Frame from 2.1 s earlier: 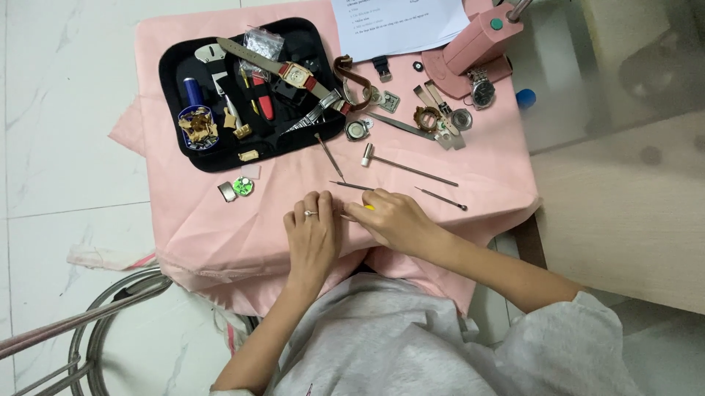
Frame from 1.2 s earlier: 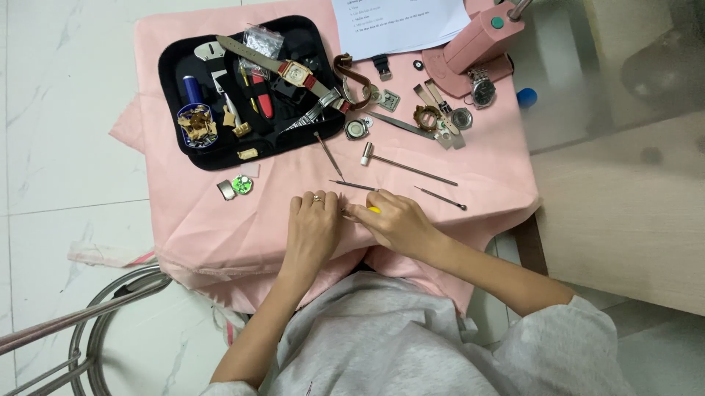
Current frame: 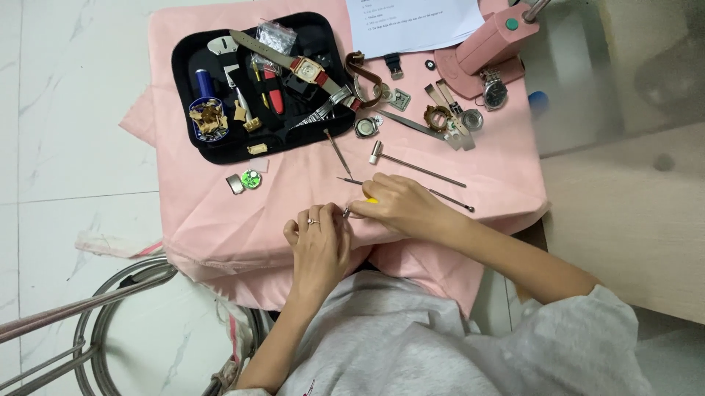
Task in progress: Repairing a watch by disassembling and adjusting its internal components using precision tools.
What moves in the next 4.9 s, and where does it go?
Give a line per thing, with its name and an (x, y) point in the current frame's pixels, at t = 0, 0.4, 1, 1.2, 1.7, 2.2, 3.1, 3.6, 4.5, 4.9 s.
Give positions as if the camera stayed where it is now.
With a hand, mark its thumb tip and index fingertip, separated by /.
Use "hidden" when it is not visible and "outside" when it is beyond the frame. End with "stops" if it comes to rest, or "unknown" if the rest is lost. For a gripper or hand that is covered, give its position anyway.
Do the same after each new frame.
left hand: (345, 230)/(339, 212) (345, 217)/(339, 207) (347, 204)/(341, 210) (345, 208)/(343, 210) (348, 210)/(347, 210) (348, 202)/(344, 206) stops
right hand: (353, 214)/(360, 206) (357, 210)/(359, 204) (358, 210)/(358, 203) (358, 211)/(361, 205) (360, 209)/(361, 209) (359, 208)/(362, 203) (367, 207)/(365, 199) (363, 204)/(362, 199) stops

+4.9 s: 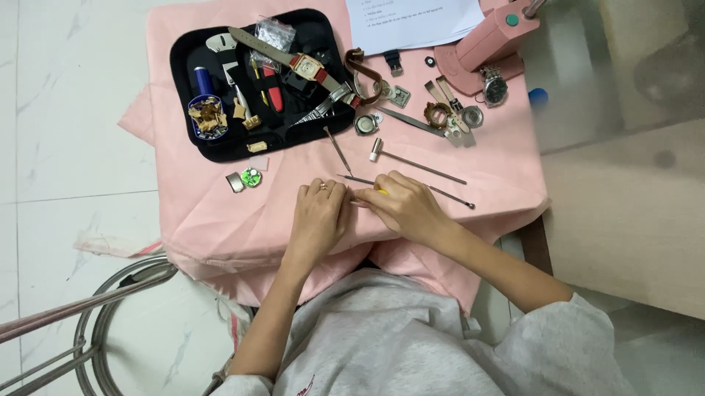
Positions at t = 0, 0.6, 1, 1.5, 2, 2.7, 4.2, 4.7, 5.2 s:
left hand: (349, 196)/(347, 201) (350, 194)/(345, 200) (350, 195)/(345, 200) (350, 197)/(347, 201) (348, 200)/(347, 202) (348, 201)/(345, 203) (339, 202)/(336, 174) (350, 220)/(348, 182) (344, 198)/(331, 189)

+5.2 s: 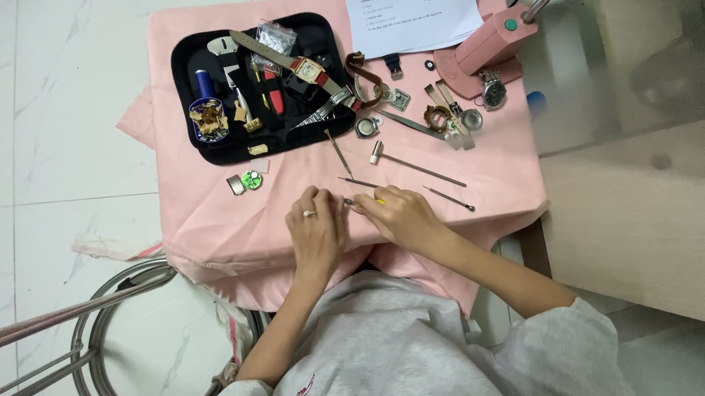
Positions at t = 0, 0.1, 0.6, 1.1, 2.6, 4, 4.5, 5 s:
left hand: (344, 200)/(330, 191) (349, 199)/(336, 187) (345, 201)/(342, 195) (349, 195)/(334, 187) (355, 226)/(351, 196) stops
right hand: (358, 207)/(359, 198) (360, 208)/(360, 198) (361, 211)/(361, 203) (359, 210)/(356, 201) (359, 204)/(360, 197) (379, 217)/(368, 203) (378, 212)/(369, 201) (375, 211)/(368, 201)

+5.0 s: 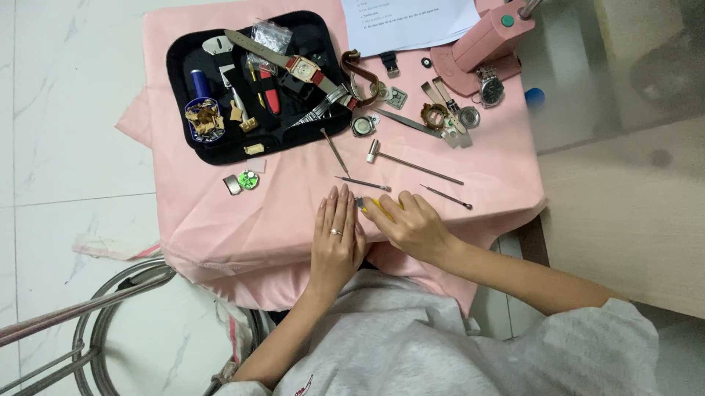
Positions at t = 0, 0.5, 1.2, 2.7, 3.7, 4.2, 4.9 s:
yellow-handled watch case knife: (377, 206) (366, 199) (353, 190) hidden hidden (352, 167) hidden
right hand: (373, 209)/(366, 199) (357, 201)/(364, 198) (351, 193)/(358, 182) (330, 167)/(345, 165) (345, 187)/(362, 182) (336, 163)/(350, 164) (340, 180)/(353, 176)

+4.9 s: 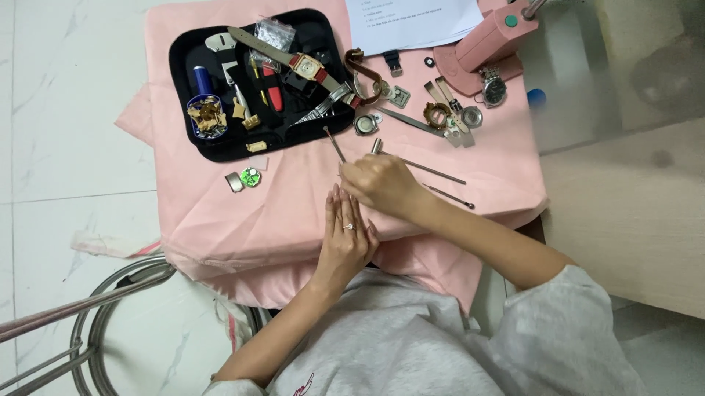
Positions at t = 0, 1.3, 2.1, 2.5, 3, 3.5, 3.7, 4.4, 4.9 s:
yellow-handled watch case knife: hidden hidden hidden (362, 214) (370, 222) (368, 187) (370, 194) (373, 218) (371, 213)
left hand: (369, 223)/(355, 194) (369, 225)/(356, 197) (347, 203)/(340, 190) (359, 196)/(343, 193) (363, 194)/(344, 194) (357, 199)/(344, 190) (351, 200)/(343, 187) (364, 196)/(344, 195) (364, 194)/(344, 195)
right hand: (342, 182)/(355, 178) (338, 183)/(353, 186) (344, 200)/(366, 203) (357, 220)/(371, 221) (363, 214)/(367, 226) (355, 190)/(363, 182) (348, 201)/(359, 193) (367, 223)/(376, 224) (371, 211)/(380, 213)

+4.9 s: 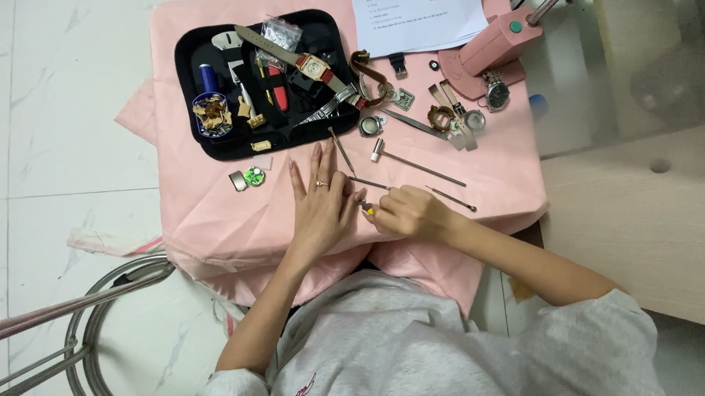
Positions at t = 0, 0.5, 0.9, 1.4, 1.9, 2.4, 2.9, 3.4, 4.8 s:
yellow-handled watch case knife: (371, 211) (363, 205) (363, 196) (363, 187) (363, 195) (363, 203) (371, 181) (390, 221) (399, 215)
small metal watch case: (361, 201) (358, 202) hidden hidden hidden hidden hidden (363, 205) (372, 158)
left hand: (365, 192)/(345, 193) (359, 190)/(346, 193) (351, 203)/(345, 184) (361, 215)/(353, 193) (366, 224)/(356, 194) (365, 219)/(353, 194) (360, 221)/(356, 193) (359, 225)/(358, 195) (346, 135)/(356, 116)
right hand: (372, 209)/(380, 211) (360, 209)/(376, 213) (354, 204)/(367, 200) (350, 190)/(363, 182) (362, 210)/(377, 213) (351, 201)/(361, 191) (355, 179)/(372, 179) (379, 214)/(382, 209) (353, 146)/(352, 126)

